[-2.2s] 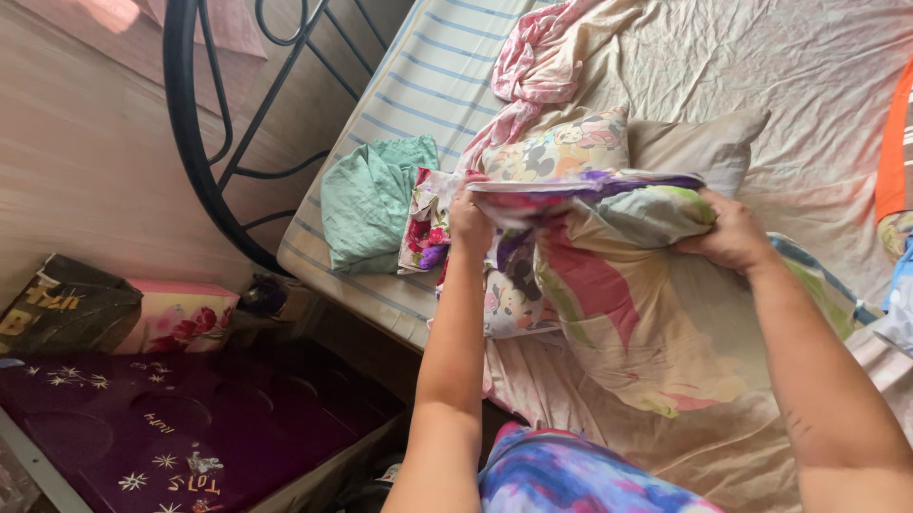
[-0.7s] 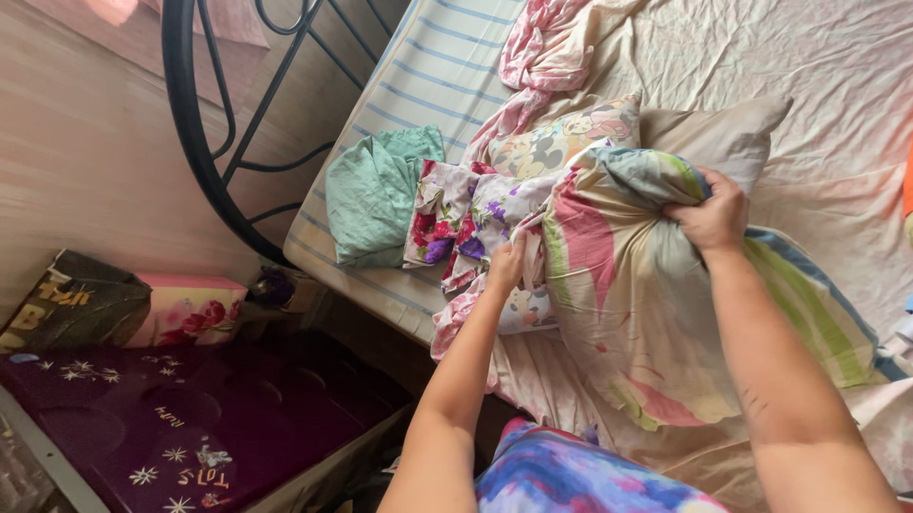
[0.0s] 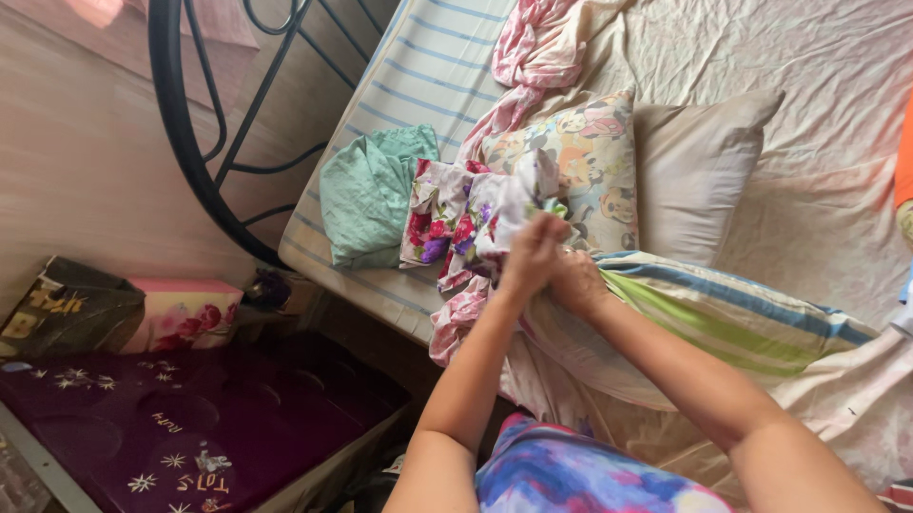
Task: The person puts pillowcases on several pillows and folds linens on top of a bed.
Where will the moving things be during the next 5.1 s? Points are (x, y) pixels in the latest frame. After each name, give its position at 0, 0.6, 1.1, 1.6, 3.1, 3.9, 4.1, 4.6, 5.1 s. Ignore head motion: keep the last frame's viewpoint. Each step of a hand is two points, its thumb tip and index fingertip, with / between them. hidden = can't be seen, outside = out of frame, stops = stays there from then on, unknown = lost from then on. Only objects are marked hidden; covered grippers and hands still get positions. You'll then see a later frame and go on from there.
multicolored striped pillow: (685, 325) (678, 316) (650, 350) (631, 296) (681, 322) (726, 362) (724, 353) (647, 289) (693, 283)
white floral pillowcase: (506, 211) (510, 221) (494, 219) (512, 193) (631, 181) (811, 158) (790, 153) (731, 160) (857, 140)
left hand: (562, 225)/(564, 228) (537, 291)/(530, 277) (545, 243)/(516, 240) (573, 175)/(552, 141) (643, 298)/(632, 285) (635, 193)/(631, 181) (645, 122)/(648, 101) (610, 127)/(602, 118) (735, 168)/(715, 166)
right hand: (553, 276)/(545, 257) (558, 235)/(596, 196) (527, 282)/(532, 246) (594, 211)/(587, 183) (651, 197)/(650, 167) (856, 212)/(860, 190) (851, 215)/(851, 196) (745, 237)/(734, 226) (782, 169)/(807, 130)

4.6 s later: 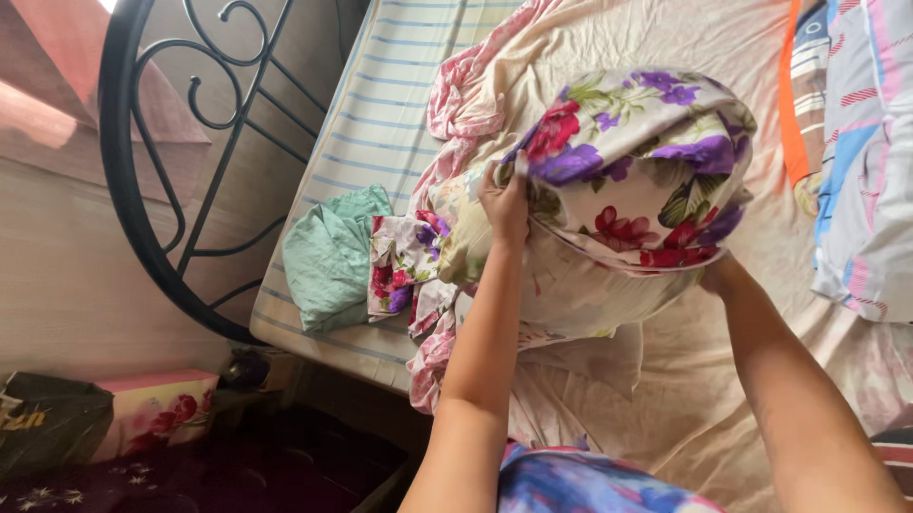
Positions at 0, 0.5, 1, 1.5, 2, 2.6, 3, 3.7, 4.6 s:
multicolored striped pillow: (606, 292) (622, 278) (621, 287) (623, 312) (637, 324) (645, 341) (663, 344) (661, 321) (574, 299)
white floral pillowcase: (642, 164) (717, 132) (702, 155) (740, 165) (723, 147) (714, 151) (718, 139) (654, 157) (485, 185)
left hand: (523, 154)/(515, 148) (629, 172)/(617, 172) (603, 192)/(595, 196) (663, 294)/(669, 242) (679, 271)/(674, 212) (693, 263)/(676, 220) (705, 255)/(692, 219) (605, 213)/(596, 200) (487, 225)/(474, 217)
right hand: (680, 229)/(671, 221) (665, 166)/(675, 131) (776, 132)/(782, 115) (765, 169)/(768, 166) (629, 224)/(630, 222) (640, 186)/(648, 194) (607, 203)/(614, 206) (578, 297)/(576, 290) (579, 233)/(586, 210)

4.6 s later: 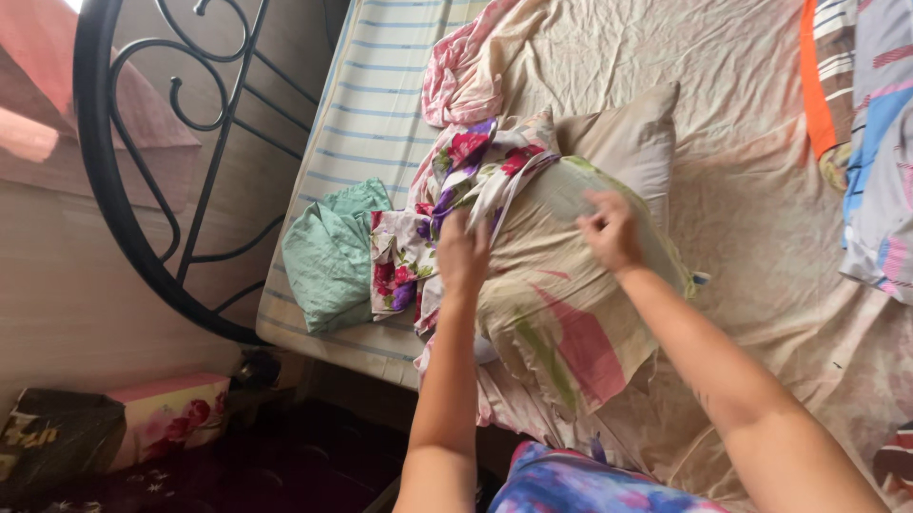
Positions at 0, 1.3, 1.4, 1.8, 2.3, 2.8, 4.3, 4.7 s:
multicolored striped pillow: (578, 292) (614, 276) (611, 269) (577, 241) (634, 185) (613, 191) (678, 304) (721, 320)
white floral pillowcase: (478, 178) (567, 98) (569, 104) (523, 110) (478, 98) (514, 121) (645, 150) (731, 155)
left hand: (482, 220)/(468, 212) (639, 222)/(630, 197) (617, 226)/(608, 200) (522, 201)/(516, 209) (507, 205)/(515, 187) (486, 246)/(479, 240) (716, 237)/(699, 231) (751, 275)/(753, 261)
right hand: (579, 222)/(586, 197) (638, 162)/(637, 154) (626, 192)/(629, 177) (602, 318)/(619, 248) (667, 201)/(649, 188) (667, 193)/(661, 175) (686, 267)/(753, 234) (777, 238)/(784, 228)

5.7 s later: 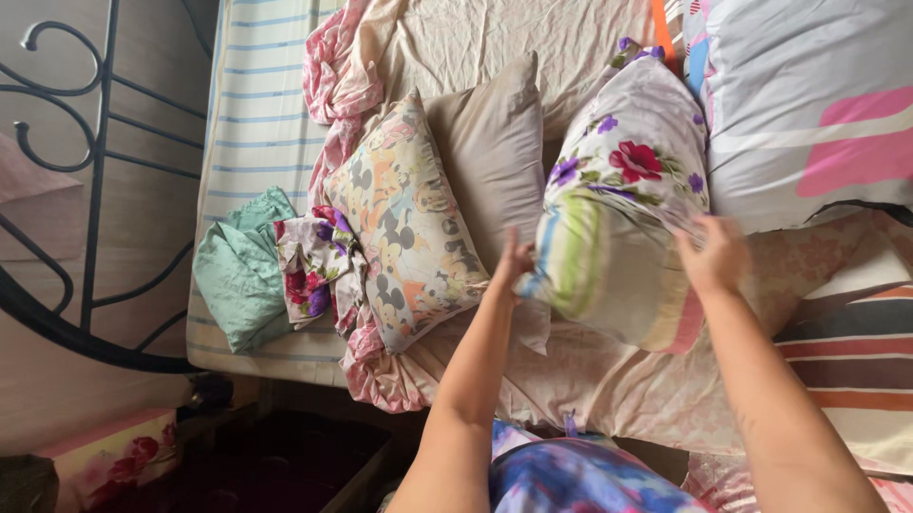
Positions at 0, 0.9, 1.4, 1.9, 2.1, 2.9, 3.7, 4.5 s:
multicolored striped pillow: (628, 264) (601, 274) (645, 247) (541, 283) (545, 294) (572, 249) (577, 256) (616, 253)
white floral pillowcase: (635, 143) (603, 134) (565, 136) (502, 169) (509, 180) (511, 146) (503, 157) (515, 181)
left hand: (516, 227)/(547, 239) (604, 281)/(595, 247) (576, 248)/(567, 233) (478, 275)/(472, 269) (482, 315)/(462, 293) (598, 164)/(597, 150) (528, 198)/(485, 165) (598, 251)/(596, 243)
right hand: (683, 235)/(697, 223) (608, 195)/(609, 197) (508, 293)/(513, 289) (593, 257)/(628, 237) (608, 262)/(607, 275) (589, 197)/(601, 174) (477, 291)/(466, 278) (585, 256)/(574, 251)

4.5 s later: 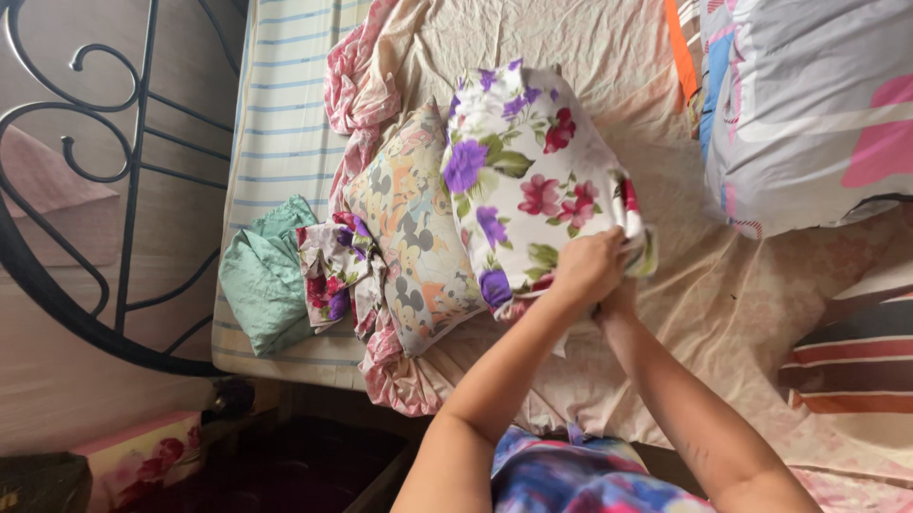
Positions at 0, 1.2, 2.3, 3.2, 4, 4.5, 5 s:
multicolored striped pillow: (638, 256) (557, 233) hidden hidden hidden hidden hidden
white floral pillowcase: (535, 185) (463, 228) (558, 196) (541, 228) (540, 219) (501, 217) (426, 218)
left hand: (620, 253)/(618, 246) (531, 170)/(519, 170) (541, 295)/(495, 250) (573, 357)/(568, 336) (511, 231)/(489, 231) (503, 300)/(508, 299) (374, 185)/(337, 155)
right hand: (606, 259)/(594, 255) (542, 284)/(578, 222) (608, 183)/(610, 172) (612, 282)/(609, 279) (583, 209)/(608, 188) (517, 201)/(517, 163) (461, 139)/(484, 86)

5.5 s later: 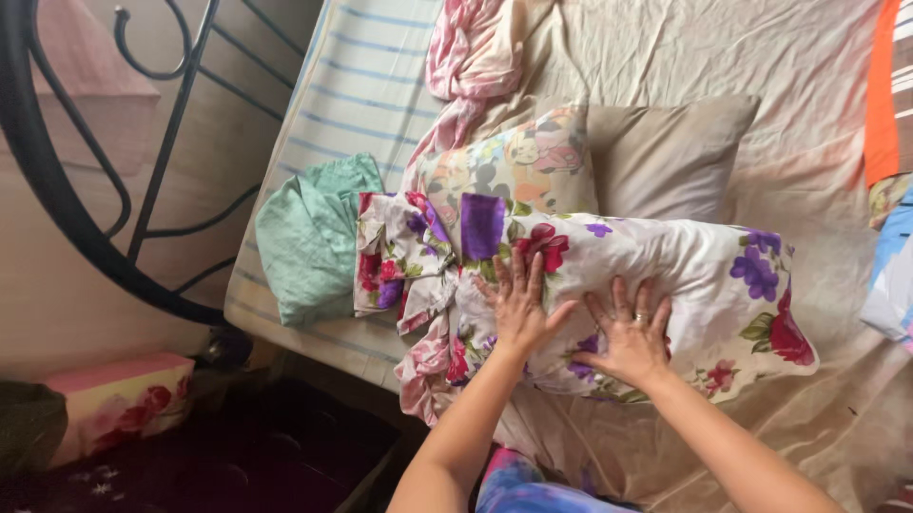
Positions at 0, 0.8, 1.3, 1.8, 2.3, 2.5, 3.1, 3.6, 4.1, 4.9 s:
white floral pillowcase: (628, 299) (628, 299) (629, 300) (618, 343) (639, 323) (650, 313) (649, 281) (642, 283) (648, 286) (750, 274)
left hand: (576, 294)/(536, 241) (521, 258)/(459, 252) (519, 238)/(510, 224) (450, 244)/(437, 224) (551, 272)/(546, 252) (581, 270)/(553, 245) (506, 260)/(506, 258) (570, 266)/(568, 269) (568, 282)/(530, 217) (597, 256)/(585, 227)
right hand: (573, 347)/(589, 282) (577, 283)/(595, 219) (594, 291)/(609, 279) (632, 210)/(629, 196) (529, 213)/(535, 204) (524, 252)/(521, 244) (593, 324)/(594, 270) (561, 289)/(556, 271) (739, 199)/(827, 164) (800, 342)/(801, 333)

